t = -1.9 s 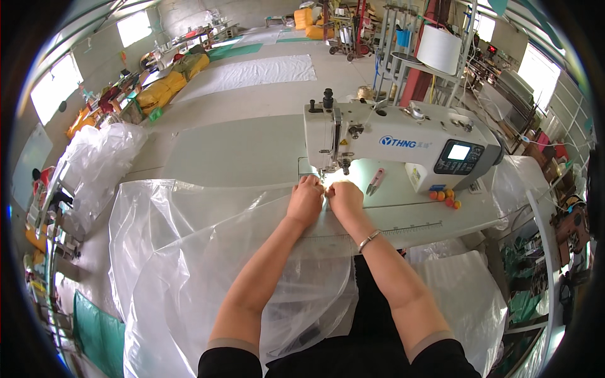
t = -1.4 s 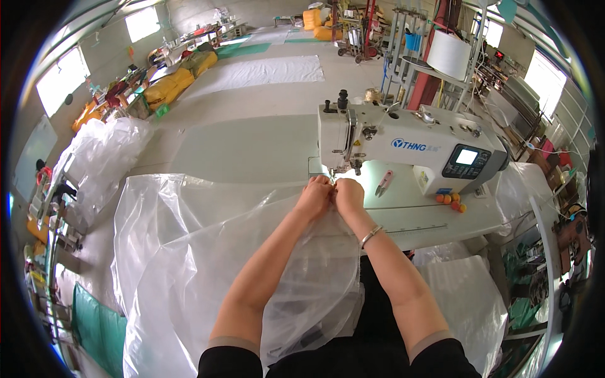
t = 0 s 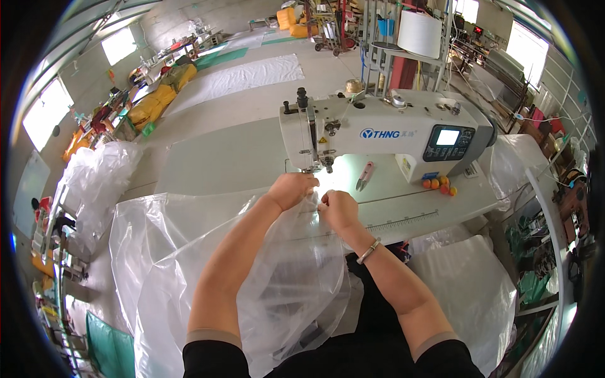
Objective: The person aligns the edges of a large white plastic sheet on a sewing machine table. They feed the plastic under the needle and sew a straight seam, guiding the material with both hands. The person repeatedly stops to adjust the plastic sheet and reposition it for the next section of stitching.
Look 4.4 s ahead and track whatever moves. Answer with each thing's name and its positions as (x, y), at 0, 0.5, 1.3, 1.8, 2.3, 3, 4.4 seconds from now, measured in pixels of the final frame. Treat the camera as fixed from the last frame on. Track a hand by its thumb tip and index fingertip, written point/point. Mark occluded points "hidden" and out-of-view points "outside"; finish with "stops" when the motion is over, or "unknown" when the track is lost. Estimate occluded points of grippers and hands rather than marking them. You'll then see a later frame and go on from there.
large translucent white plastic sheet: (227, 279) (227, 279) (229, 270) (230, 267) (233, 288) (208, 313) (231, 304)
left hand: (309, 190)/(312, 190) (312, 195)/(312, 193) (313, 202)/(309, 196) (300, 204)/(301, 191) (264, 343)/(248, 336) outside (304, 331)/(304, 317)
right hand: (321, 207)/(325, 204) (321, 209)/(318, 202) (316, 222)/(317, 220) (312, 204)/(313, 201) (325, 275)/(330, 257) (283, 271)/(279, 265) (335, 296)/(337, 291)

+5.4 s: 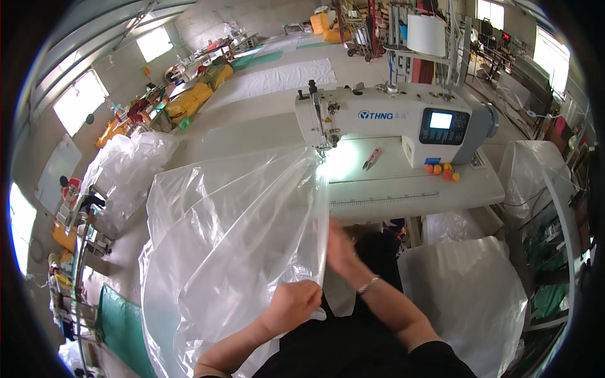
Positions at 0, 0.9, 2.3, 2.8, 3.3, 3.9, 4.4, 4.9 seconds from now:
large translucent white plastic sheet: (236, 250) (237, 243) (241, 216) (238, 215) (237, 237) (234, 237) (240, 239) (233, 236)
left hand: (321, 295)/(317, 296) (326, 300)/(318, 299) (319, 195)/(319, 181) (313, 174)/(308, 155) (240, 361)/(247, 353) (296, 276)/(291, 267) (309, 283)/(309, 283) (305, 266)/(306, 259)
right hand: (321, 239)/(312, 247) (335, 192)/(335, 188) (324, 211)/(326, 203) (331, 191)/(333, 180) (309, 271)/(317, 264) (309, 262)/(318, 254) (324, 281)/(317, 268) (326, 223)/(324, 216)

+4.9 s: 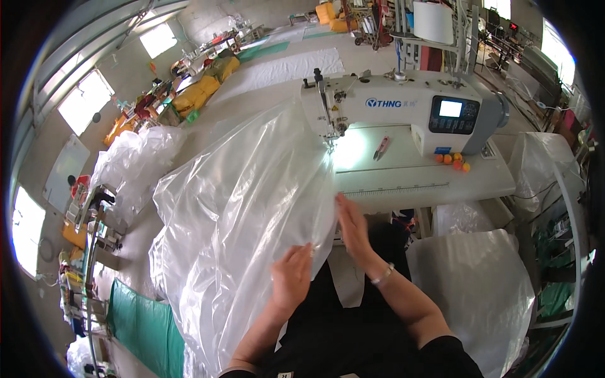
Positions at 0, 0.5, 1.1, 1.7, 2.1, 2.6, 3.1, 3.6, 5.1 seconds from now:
large translucent white plastic sheet: (241, 227) (245, 220) (242, 209) (243, 210) (243, 205) (240, 196) (237, 200) (239, 204) (244, 225)
left hand: (312, 257)/(314, 250) (335, 277)/(342, 267) (323, 255)/(330, 248) (337, 228)/(341, 222) (332, 198)/(338, 190) (325, 168)/(327, 162) (322, 157)/(325, 152) (328, 179)/(330, 167) (313, 250)/(313, 224)
right hand: (335, 213)/(333, 206) (343, 200)/(346, 199) (337, 194)/(340, 192) (340, 185)/(341, 186) (339, 211)/(342, 207) (331, 187)/(335, 180) (335, 186)/(333, 179) (334, 224)/(333, 223) (331, 225)/(330, 223)

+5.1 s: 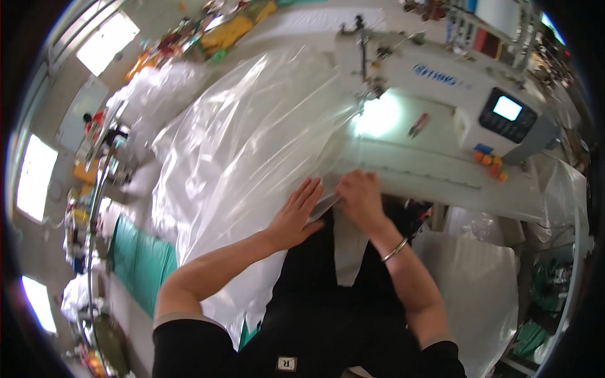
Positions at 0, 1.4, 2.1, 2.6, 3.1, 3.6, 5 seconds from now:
large translucent white plastic sheet: (246, 180) (233, 181) (253, 165) (252, 156) (250, 151) (252, 150) (239, 162)
pink thread snips: (419, 125) (419, 125) (419, 125) (419, 125) (419, 125) (419, 125) (403, 137)
left hand: (318, 219)/(323, 191) (143, 209)/(144, 207) (360, 155)/(362, 138) (357, 150)/(360, 132) (359, 150)/(361, 132) (357, 156)/(359, 136) (333, 124)/(329, 121)
right hand: (342, 196)/(342, 194) (329, 269)/(333, 264) (335, 221)/(336, 225) (364, 154)/(368, 163) (381, 100)/(379, 109) (380, 99)/(378, 109) (409, 138)/(407, 134)

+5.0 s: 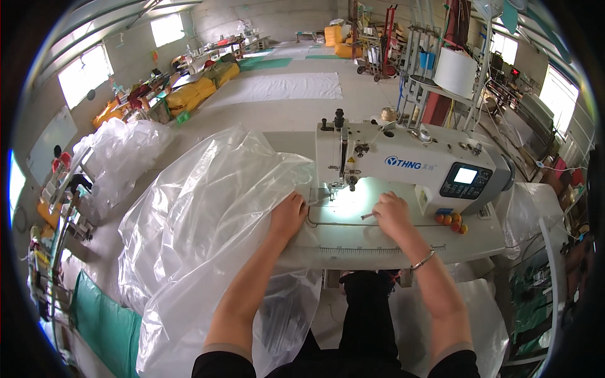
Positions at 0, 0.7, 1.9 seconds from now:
large translucent white plastic sheet: (216, 246) (207, 251) (223, 258)
pink thread snips: (372, 215) (323, 207) (342, 212)
left hand: (305, 207)/(301, 204) (301, 214)/(295, 214) (183, 276)/(174, 269)
right hand: (377, 214)/(375, 211) (331, 214)/(329, 207) (347, 216)/(346, 213)

